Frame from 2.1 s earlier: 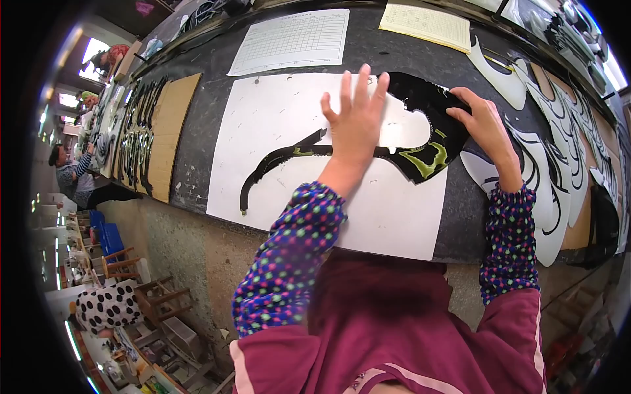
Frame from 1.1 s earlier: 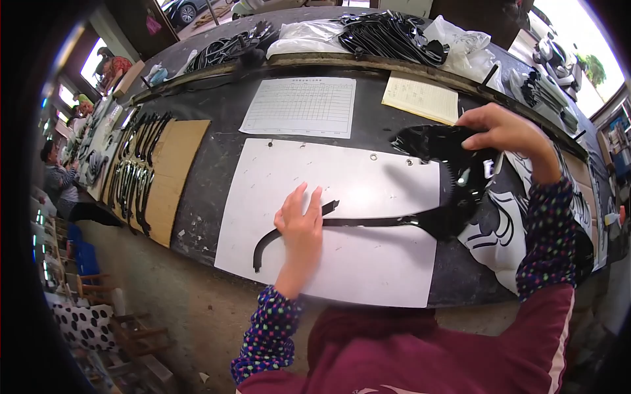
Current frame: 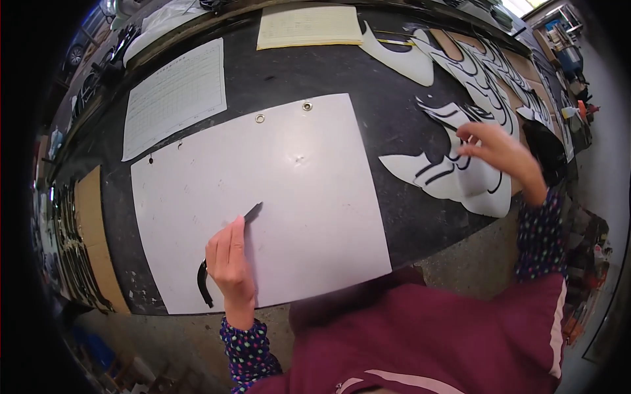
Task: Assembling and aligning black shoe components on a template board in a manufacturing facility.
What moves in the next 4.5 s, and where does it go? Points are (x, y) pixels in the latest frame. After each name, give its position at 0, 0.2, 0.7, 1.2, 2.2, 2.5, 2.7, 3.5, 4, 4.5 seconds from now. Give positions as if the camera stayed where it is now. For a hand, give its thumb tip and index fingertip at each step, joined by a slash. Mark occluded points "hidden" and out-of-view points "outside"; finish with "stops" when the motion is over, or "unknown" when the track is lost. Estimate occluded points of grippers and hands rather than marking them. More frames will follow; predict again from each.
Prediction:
curved black strip: (219, 246) (245, 248) (235, 259) (227, 250) (234, 247) stops
glossy black shoe panel with white backing: (458, 158) (464, 153) (459, 146) (326, 159) (280, 144) (273, 146) (275, 146) (276, 147) (281, 144) (285, 144)
left hand: (240, 235)/(238, 216) (272, 241)/(275, 222) (269, 243)/(270, 224) (258, 245)/(258, 227) (270, 249)/(276, 227) (272, 247)/(276, 229) (273, 248)/(276, 229) (272, 246)/(276, 228) (272, 246)/(277, 225) (272, 246)/(285, 224)
right hand: (458, 142)/(458, 125) (470, 148)/(481, 126) (482, 136)/(492, 129) (377, 182)/(354, 161) (315, 203)/(314, 198) (307, 200)/(311, 195) stops

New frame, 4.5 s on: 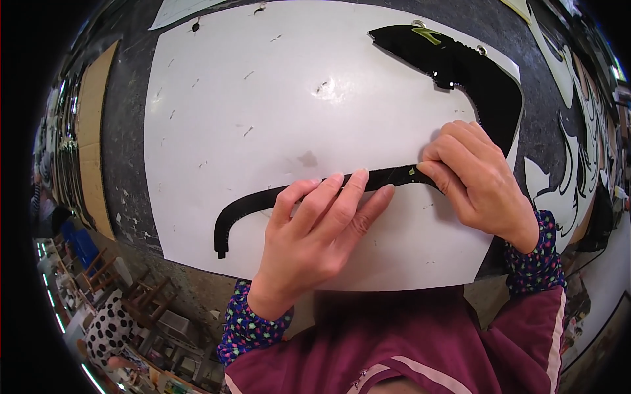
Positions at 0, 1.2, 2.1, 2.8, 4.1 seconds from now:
glossy black shoe panel with white backing: (495, 97) (503, 107) (502, 115) (497, 114) (502, 105)
left hand: (346, 206)/(381, 186) (350, 197)/(379, 162) (319, 165)/(342, 120) (330, 76)/(365, 32) (376, 106)/(409, 61)
right hand: (428, 166)/(438, 163) (419, 162)/(429, 156) (423, 158)/(417, 148) (443, 126)/(433, 121) (449, 143)/(436, 135)

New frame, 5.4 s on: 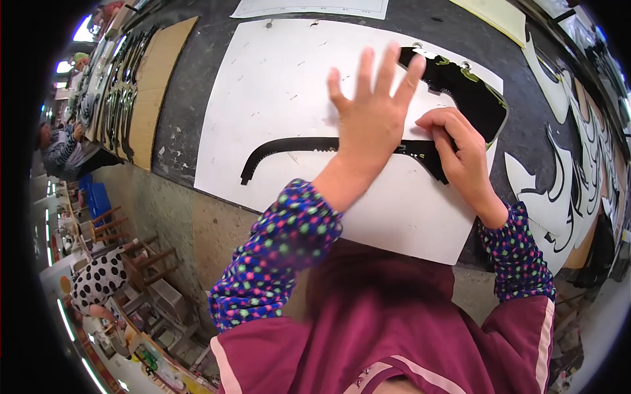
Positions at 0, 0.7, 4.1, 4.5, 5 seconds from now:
glossy black shoe panel with white backing: (478, 103) (465, 103) hidden hidden hidden
curved black strip: hidden hidden (309, 82) (346, 147) (341, 156)
curved black strip: hidden hidden (302, 60) (351, 117) (363, 114)
glossy black shoe panel with white backing: (552, 202) (552, 202) (546, 199) (562, 213) (529, 187)
left hand: (390, 101)/(415, 71) (388, 88)/(410, 64) (240, 79)/(246, 53) (308, 169)/(322, 136) (378, 162)/(399, 147)
right hand: (440, 129)/(426, 120) (458, 101)/(479, 78) (546, 185)/(565, 172) (566, 180)/(578, 181) (510, 200)/(522, 160)

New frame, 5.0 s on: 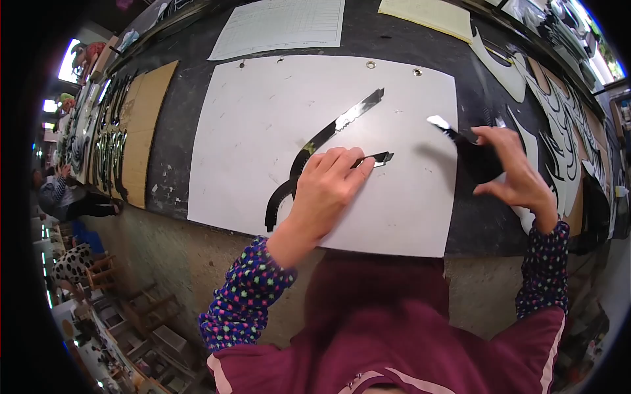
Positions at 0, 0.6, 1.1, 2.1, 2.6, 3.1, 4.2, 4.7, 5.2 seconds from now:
curved black strip: (315, 175) (303, 175) (306, 178) (306, 179) (304, 179) hidden (307, 179) (303, 173) (305, 160)
glossy black shoe panel with white backing: (488, 158) (449, 106) (443, 101) (439, 97) (438, 95) (438, 95) (441, 99) (445, 100) (451, 106)
left hand: (350, 175)/(366, 158) (342, 177)/(353, 157) (342, 181)/(354, 161) stops
right hand: (483, 184)/(484, 142) (420, 157)/(408, 138) (411, 165)/(406, 151) (406, 151)/(410, 149) (407, 147)/(410, 147) (407, 145)/(410, 146) (404, 148)/(407, 147) (401, 144)/(408, 144) (399, 147)/(398, 137)

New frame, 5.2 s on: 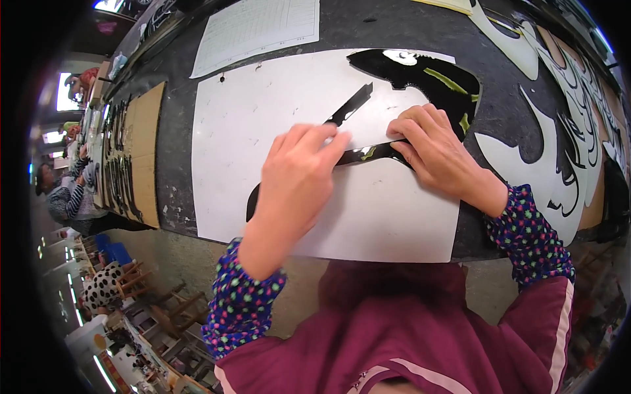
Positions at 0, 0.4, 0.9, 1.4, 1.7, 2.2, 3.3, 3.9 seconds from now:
left hand: (322, 158)/(348, 133) (366, 100)/(390, 72) (364, 92)/(385, 62) (370, 90)/(384, 65) (359, 99)/(381, 69) (367, 99)/(387, 70) (366, 95)/(381, 63) (360, 94)/(372, 60)

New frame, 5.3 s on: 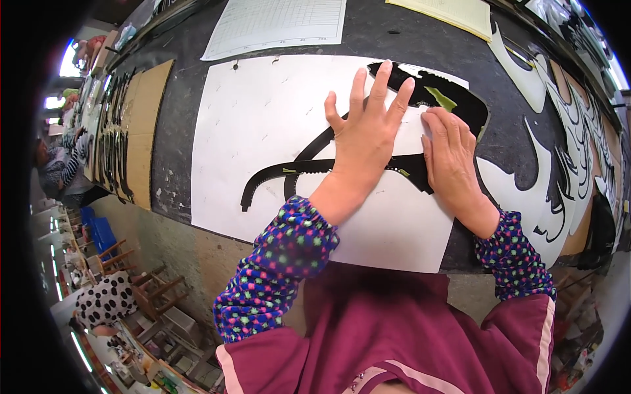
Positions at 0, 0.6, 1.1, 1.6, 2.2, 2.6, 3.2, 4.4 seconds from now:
curved black strip: (317, 145) (317, 145) (312, 139) (338, 123) (331, 177) (302, 187) (291, 176) (299, 177)
glossy black shoe panel with white backing: (532, 197) (532, 197) (532, 197) (532, 197) (523, 199) (539, 197) (416, 124) (405, 101)
left hand: (383, 113)/(408, 80) (359, 101)/(367, 69) (350, 130)/(354, 109) (357, 142)/(374, 120) (352, 173)/(365, 159) (329, 172)/(347, 160) (335, 188)/(351, 162) (342, 194)/(359, 176)
right hand: (426, 140)/(427, 114) (453, 106)/(463, 78) unknown

